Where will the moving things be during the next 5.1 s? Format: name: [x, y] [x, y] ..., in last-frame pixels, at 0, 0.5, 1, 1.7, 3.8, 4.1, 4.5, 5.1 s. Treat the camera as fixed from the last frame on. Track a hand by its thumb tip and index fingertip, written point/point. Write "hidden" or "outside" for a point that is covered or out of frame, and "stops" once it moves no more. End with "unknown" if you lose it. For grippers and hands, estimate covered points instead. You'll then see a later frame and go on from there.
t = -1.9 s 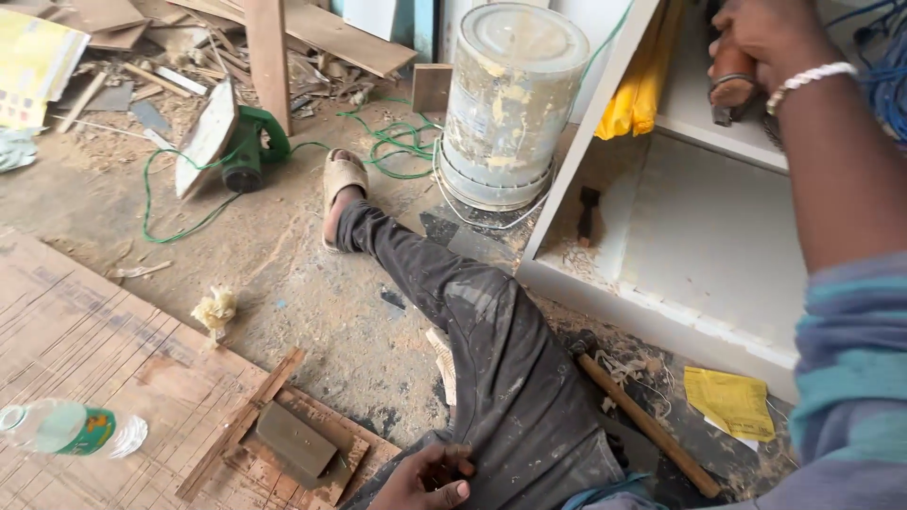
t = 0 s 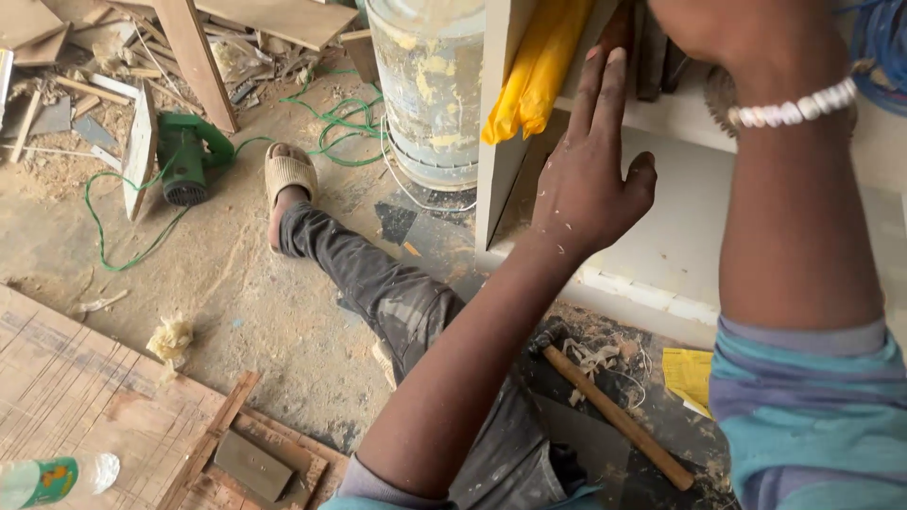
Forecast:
wooden-handled flat metal tool: [618, 25] [578, 33] [586, 47] [573, 66] hidden hidden hidden hidden
gray sharpening stone: [252, 466] [252, 466] [252, 466] [252, 466] outside outside outside outside
left hand: [637, 164]/[610, 50] [564, 123]/[558, 94] [572, 134]/[556, 98] [577, 153]/[567, 111] outside [281, 509]/outside outside outside

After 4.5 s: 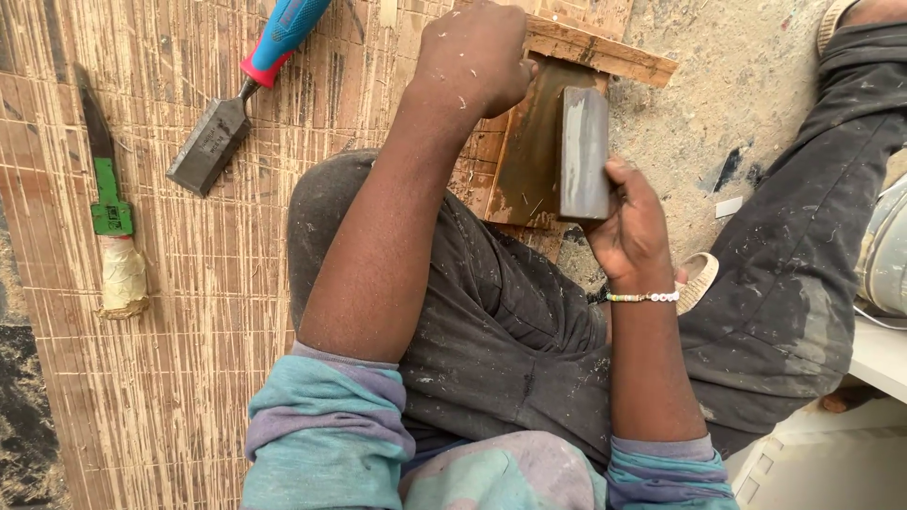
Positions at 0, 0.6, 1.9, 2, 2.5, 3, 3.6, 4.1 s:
gray sharpening stone: [584, 153] [565, 128] [555, 123] [553, 124] [553, 112] [564, 122] stops
right hand: [611, 161]/[583, 150] [565, 153]/[578, 124] [552, 146]/[583, 122] [536, 143]/[586, 111] [525, 144]/[578, 100] [568, 212]/[574, 203] [540, 214]/[545, 211] [566, 218]/[570, 217]

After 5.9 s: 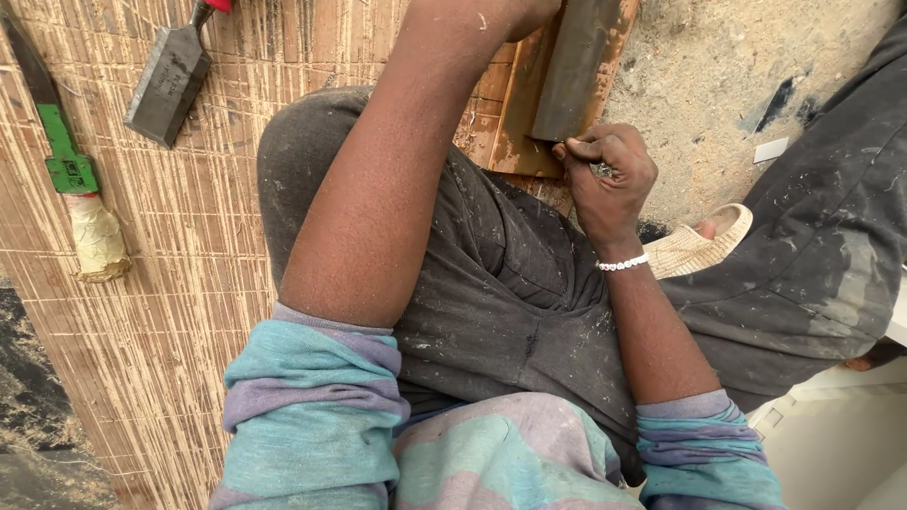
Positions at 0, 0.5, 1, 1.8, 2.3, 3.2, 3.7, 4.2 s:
wooden-handled ball-peen hammer: hidden hidden hidden hidden hidden hidden [682, 371] [743, 315]
right hand: [559, 143]/[571, 153] [556, 144]/[585, 125] [626, 144]/[649, 154] [648, 189]/[684, 141] [691, 191]/[736, 154] [645, 333]/[662, 336] [704, 344]/[698, 337] [721, 352]/[727, 303]

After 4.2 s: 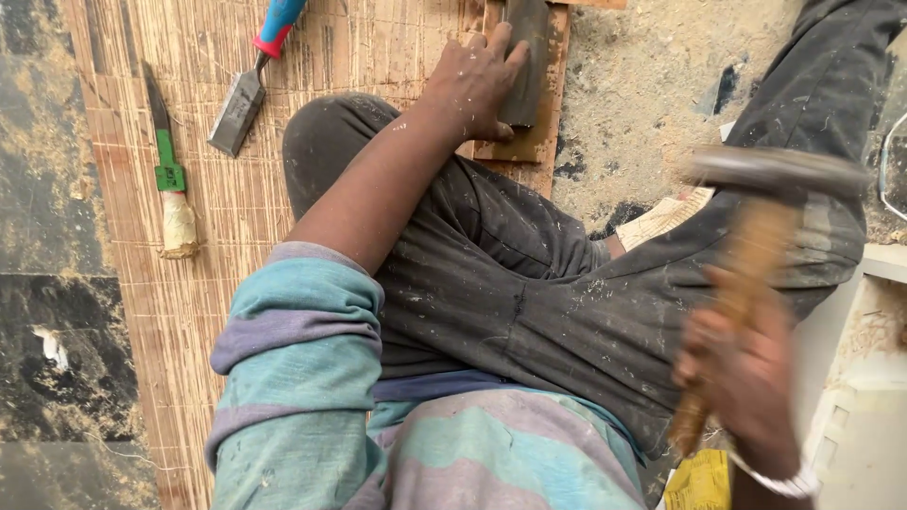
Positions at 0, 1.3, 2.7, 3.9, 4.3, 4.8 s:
wooden-handled ball-peen hammer: [740, 283] [568, 227] [558, 222] [732, 199] [650, 236] [634, 225]
left hand: [501, 144]/[521, 35] [489, 141]/[512, 30] [483, 139]/[509, 30] [554, 152]/[554, 145] [545, 120]/[549, 107] [525, 122]/[535, 116]
right hand: [725, 320]/[726, 280] [547, 225]/[577, 166] [538, 214]/[569, 158] [682, 222]/[752, 145] [615, 262]/[632, 224] [610, 287]/[628, 247]

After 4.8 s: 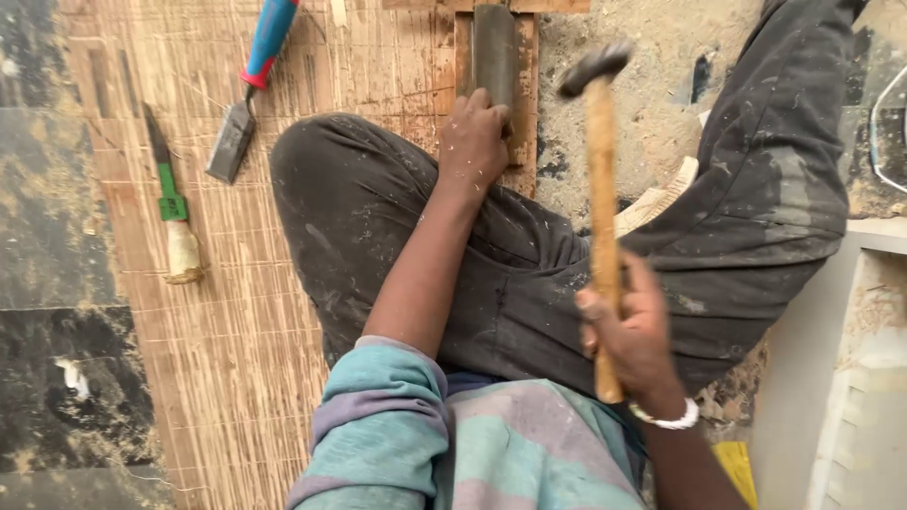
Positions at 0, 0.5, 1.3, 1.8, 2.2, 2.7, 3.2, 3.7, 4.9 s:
wooden-handled ball-peen hammer: [604, 227] [566, 237] [551, 245] [555, 241] [566, 239] [570, 242] [564, 234] [563, 239] [571, 238]
left hand: [499, 130]/[508, 124] [497, 128]/[499, 123] [501, 123]/[497, 111] [500, 119]/[497, 113] [496, 121]/[499, 111] [496, 129]/[500, 114] [501, 123]/[498, 109] stops
right hand: [582, 290]/[601, 249] [558, 291]/[566, 255] [542, 288]/[554, 251] [544, 287]/[559, 251] [553, 285]/[567, 248] [564, 303]/[594, 244] [557, 291]/[579, 235] [558, 290]/[579, 234] [561, 287]/[585, 231]

